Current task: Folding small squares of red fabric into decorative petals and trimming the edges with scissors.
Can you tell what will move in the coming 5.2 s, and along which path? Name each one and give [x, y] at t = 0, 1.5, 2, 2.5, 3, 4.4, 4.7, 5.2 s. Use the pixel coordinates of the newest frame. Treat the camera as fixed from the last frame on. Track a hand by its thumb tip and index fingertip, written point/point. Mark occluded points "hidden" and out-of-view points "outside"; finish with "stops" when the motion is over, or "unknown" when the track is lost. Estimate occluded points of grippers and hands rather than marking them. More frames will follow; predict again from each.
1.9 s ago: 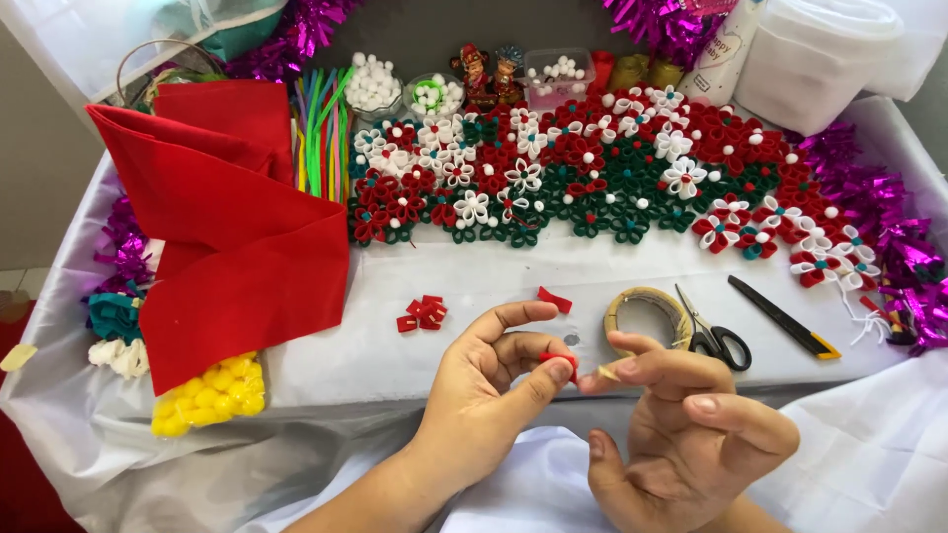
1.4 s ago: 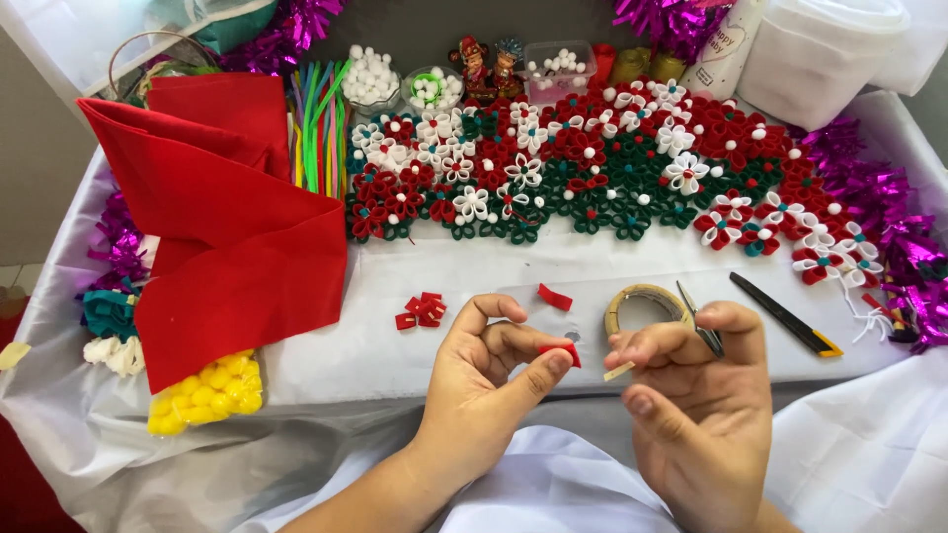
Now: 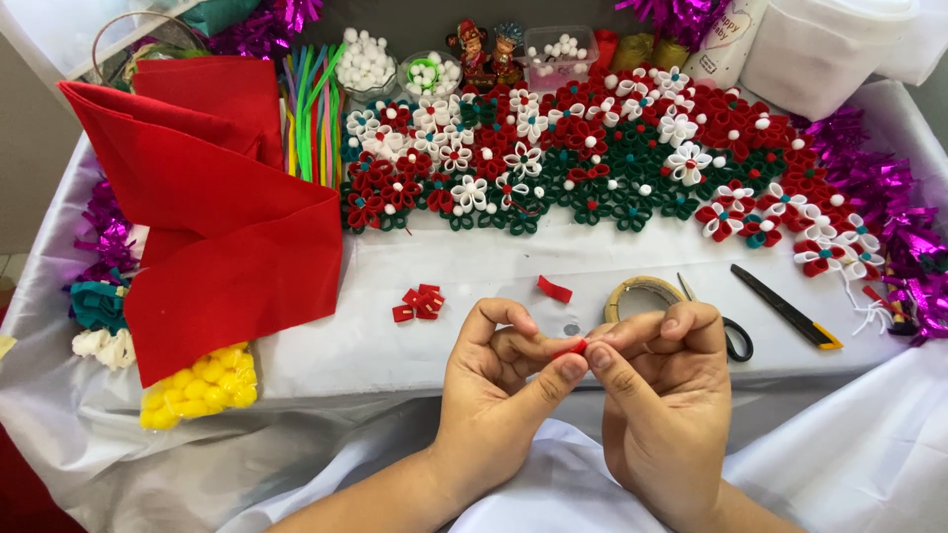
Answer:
red fabric petal: [573, 348] [565, 397] [518, 410] hidden hidden hidden hidden hidden
small piece of masking tape: hidden hidden hidden hidden hidden [682, 310] [689, 304] [646, 315]
left hand: [573, 363]/[530, 338] [571, 413]/[549, 336] [525, 410]/[518, 364] [404, 279]/[383, 241] [412, 290]/[390, 268] [412, 290]/[391, 269] [416, 285]/[393, 263] [552, 296]/[543, 259]
right hand: [603, 353]/[667, 342] [586, 406]/[586, 359] [554, 440]/[549, 356] [698, 303]/[723, 277] [697, 299]/[690, 308] [695, 308]/[698, 320] [702, 295]/[703, 305] [662, 313]/[661, 316]

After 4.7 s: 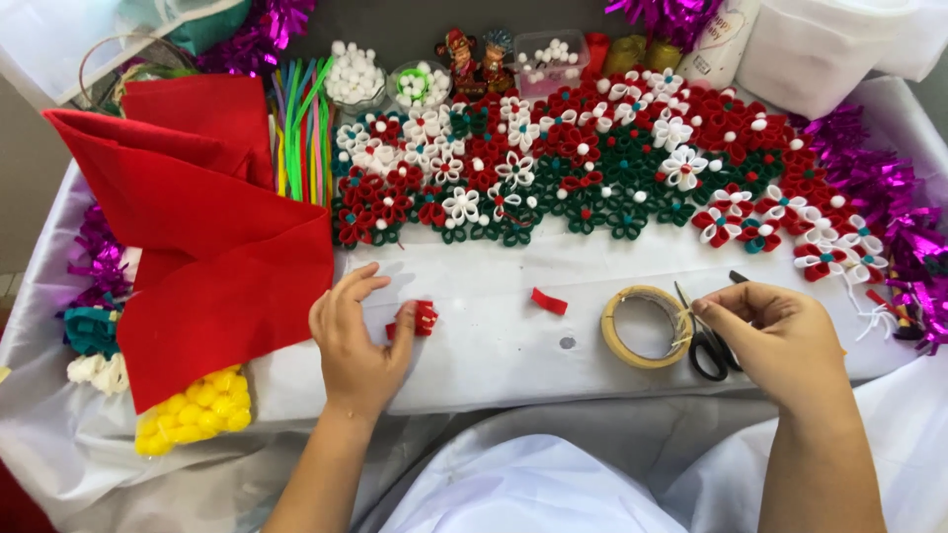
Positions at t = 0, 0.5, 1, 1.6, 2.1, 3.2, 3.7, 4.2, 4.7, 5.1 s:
small red fabric strip: [548, 302] [550, 303] [576, 328] [588, 363] [572, 369] [578, 374] [577, 379] [572, 390] [574, 397] [580, 436]
small piece of masking tape: [687, 312] [642, 327] [608, 296] [635, 320] [623, 336] [595, 386] hidden hidden hidden hidden
left hand: [407, 305]/[383, 283] [547, 308]/[537, 270] [571, 337]/[553, 298] [580, 382]/[566, 324] [560, 374]/[552, 335] [578, 389]/[560, 352] [577, 398]/[556, 360] [586, 413]/[558, 338] [587, 422]/[553, 359] [592, 471]/[568, 346]
right hand: [700, 303]/[701, 314] [659, 325]/[657, 328] [595, 362]/[623, 304] [598, 363]/[650, 329] [586, 385]/[638, 340] [616, 386]/[623, 390] [603, 387]/[620, 389] [605, 400]/[656, 379] [604, 409]/[648, 384] [596, 453]/[603, 372]

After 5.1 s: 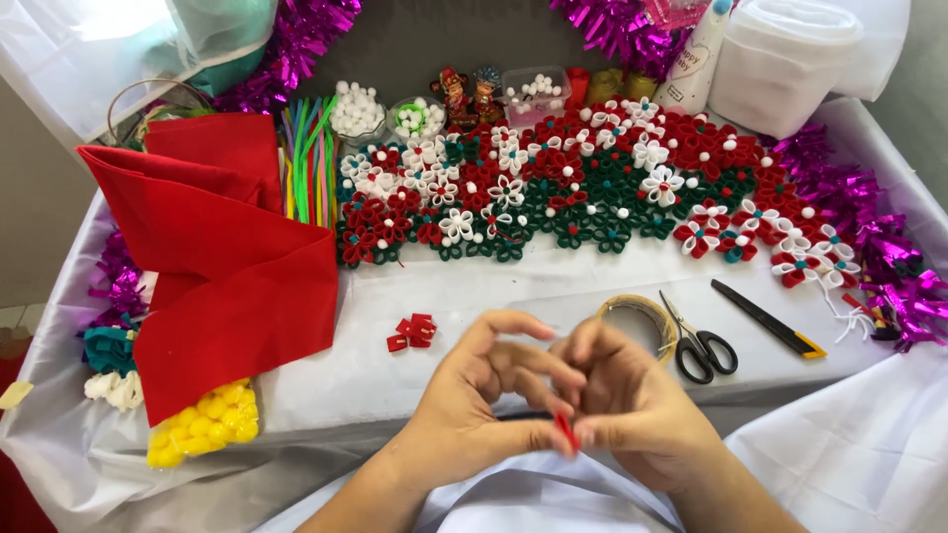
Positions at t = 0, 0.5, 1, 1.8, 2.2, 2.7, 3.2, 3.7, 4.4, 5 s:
small red fabric strip: [566, 431] [505, 330] [529, 276] stops
red fabric petal: hidden hidden hidden [478, 318] [478, 318] [478, 289] [495, 308] [496, 320] [496, 321] [482, 327]
red fabric petal: [397, 342] [398, 341] [399, 339] [457, 322] [477, 308] [472, 287] [482, 290] [479, 293] [471, 292] [471, 292]
red fabric petal: [422, 321] [422, 321] [422, 321] [474, 315] [513, 270] stops
left hand: [570, 451]/[547, 340] [493, 335]/[481, 300] [395, 337]/[333, 290] [474, 358]/[435, 290] [454, 324]/[428, 266] [475, 304]/[466, 276] [471, 314]/[471, 297] [477, 318]/[479, 302] [498, 333]/[492, 303] [494, 325]/[496, 314]
right hand: [574, 435]/[581, 365] [663, 334]/[687, 335] [702, 384]/[780, 275] [566, 368]/[575, 326] [519, 344]/[507, 319] [502, 316]/[506, 296] [509, 316]/[510, 294] [523, 312]/[512, 295] [516, 324]/[507, 298] [507, 328]/[505, 307]

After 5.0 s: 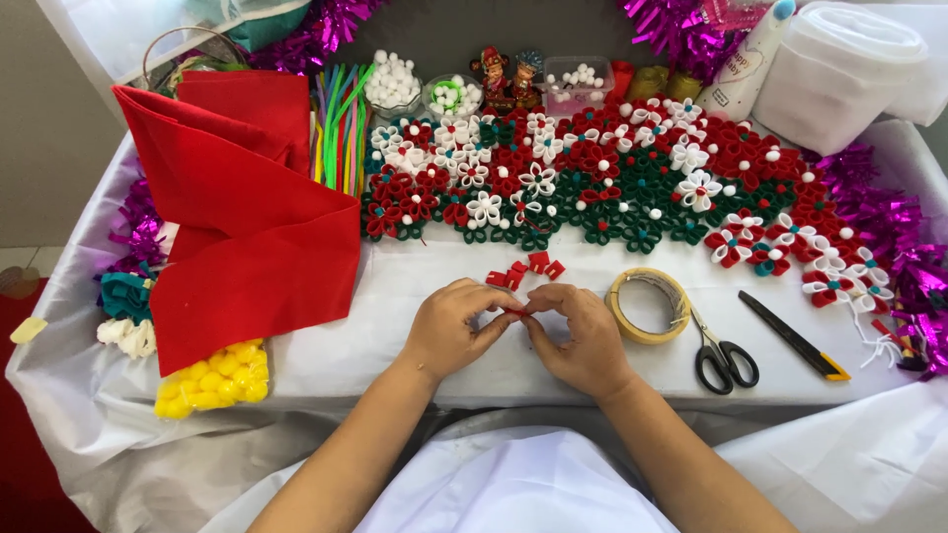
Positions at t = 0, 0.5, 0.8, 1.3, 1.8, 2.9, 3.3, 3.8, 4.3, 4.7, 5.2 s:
red fabric petal: [517, 312] [508, 303] [505, 304] [505, 311] [536, 306] [565, 346] [564, 346] [506, 314] [460, 296] [461, 294] [472, 303]
red fabric petal: hidden hidden hidden hidden hidden hidden hidden hidden [516, 277] [515, 286] [526, 307]
small piece of masking tape: hidden hidden hidden [671, 296] [620, 322] [577, 333] [593, 322] hidden hidden hidden hidden
left hand: [515, 315]/[519, 303] [506, 313]/[511, 307] [506, 314]/[510, 310] [506, 315]/[509, 311] [523, 307]/[526, 292] [559, 340]/[571, 324] [567, 347]/[571, 325] [526, 316]/[523, 303] [470, 298]/[467, 287] [471, 298]/[468, 288] [483, 305]/[481, 294]
right hand: [527, 319]/[529, 298] [684, 283]/[703, 261] [675, 298]/[699, 264] [680, 296]/[709, 260] [645, 316]/[685, 278] [595, 328]/[664, 303] [583, 335]/[692, 323] [568, 295]/[617, 268] [521, 286]/[516, 269] [522, 305]/[516, 279] [528, 318]/[523, 304]

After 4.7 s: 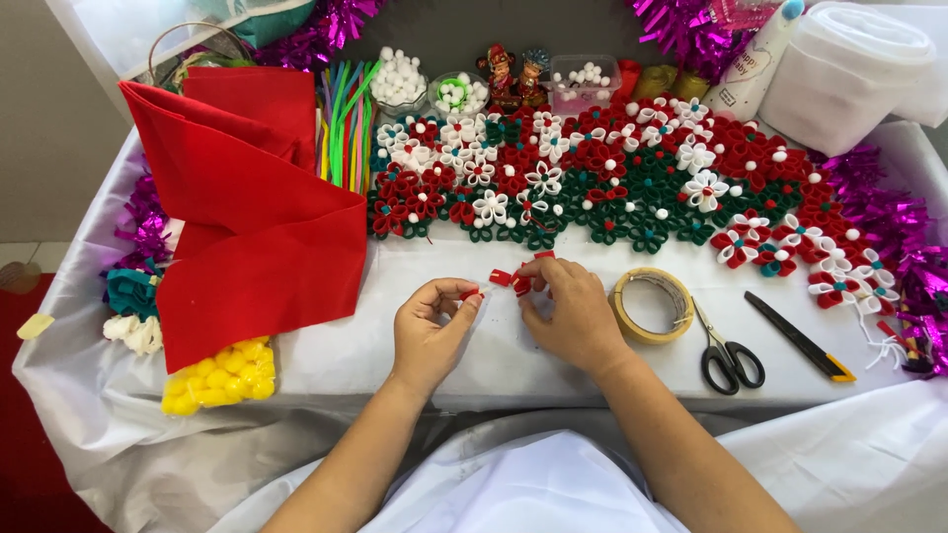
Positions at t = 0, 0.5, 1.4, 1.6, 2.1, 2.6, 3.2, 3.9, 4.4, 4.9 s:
red fabric petal: [471, 295] [483, 302] [539, 356] [538, 355] [536, 358] [540, 367] [527, 353] [487, 319] [481, 297] [512, 185]
red fabric petal: [521, 286] [533, 308] [564, 353] [563, 353] [562, 358] [569, 367] [557, 356] [509, 317] [500, 294] [528, 180]
roll of masking tape: [652, 305] [652, 305] [652, 305] [652, 305] [652, 305] [652, 305] [652, 305] [652, 305] [683, 290] [697, 306]
left hand: [478, 298]/[475, 288] [490, 305]/[488, 294] [555, 372]/[546, 340] [551, 363]/[545, 333] [542, 362]/[543, 335] [554, 372]/[548, 340] [549, 360]/[535, 324] [497, 323]/[489, 300] [492, 302]/[480, 278] [508, 189]/[504, 178]
right hand: [528, 305]/[523, 279] [534, 319]/[530, 304] [568, 359]/[565, 333] [570, 360]/[570, 336] [566, 362]/[577, 349] [577, 370]/[581, 349] [566, 381]/[577, 334] [648, 319]/[666, 315] [643, 286]/[657, 279] [541, 204]/[552, 179]

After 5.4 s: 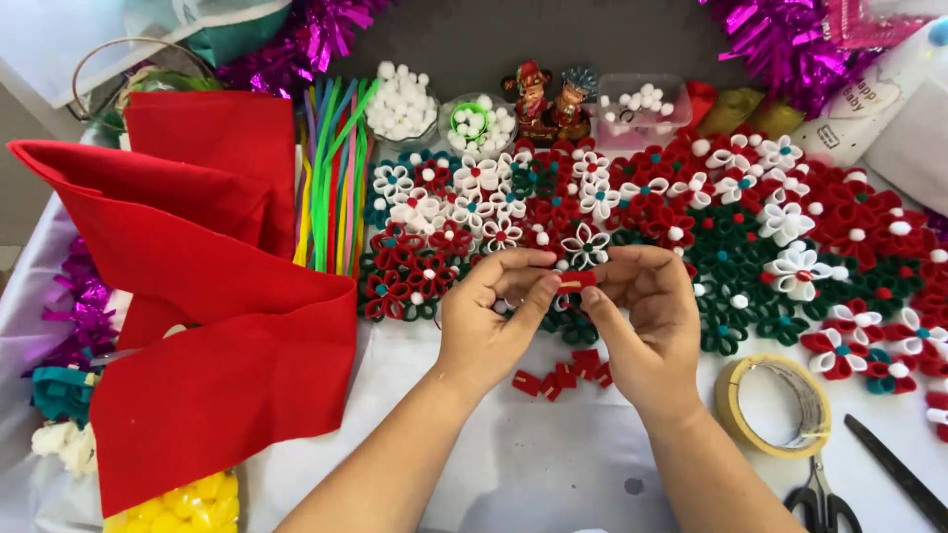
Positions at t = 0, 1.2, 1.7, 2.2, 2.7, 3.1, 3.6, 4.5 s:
red fabric petal: [564, 281] [499, 253] [513, 263] [559, 299] [562, 298] [575, 312] [575, 319] [566, 303]
red fabric petal: [585, 278] [525, 242] [540, 259] [576, 298] hidden hidden hidden hidden
red fabric petal: hidden hidden [566, 380] [589, 310] [572, 298] [584, 312] [590, 315] [577, 303]
left hand: [563, 282]/[554, 259] [503, 261]/[481, 244] [518, 268]/[509, 241] [571, 304]/[562, 276] [574, 314]/[566, 274] [574, 312]/[573, 300] [582, 326]/[578, 303] [568, 311]/[565, 293]
right hand: [590, 288]/[613, 251] [530, 394]/[515, 371] [548, 380]/[530, 349] [579, 311]/[593, 306] [579, 318]/[584, 309] [582, 317]/[588, 300] [585, 324]/[589, 308] [825, 425]/[821, 423]

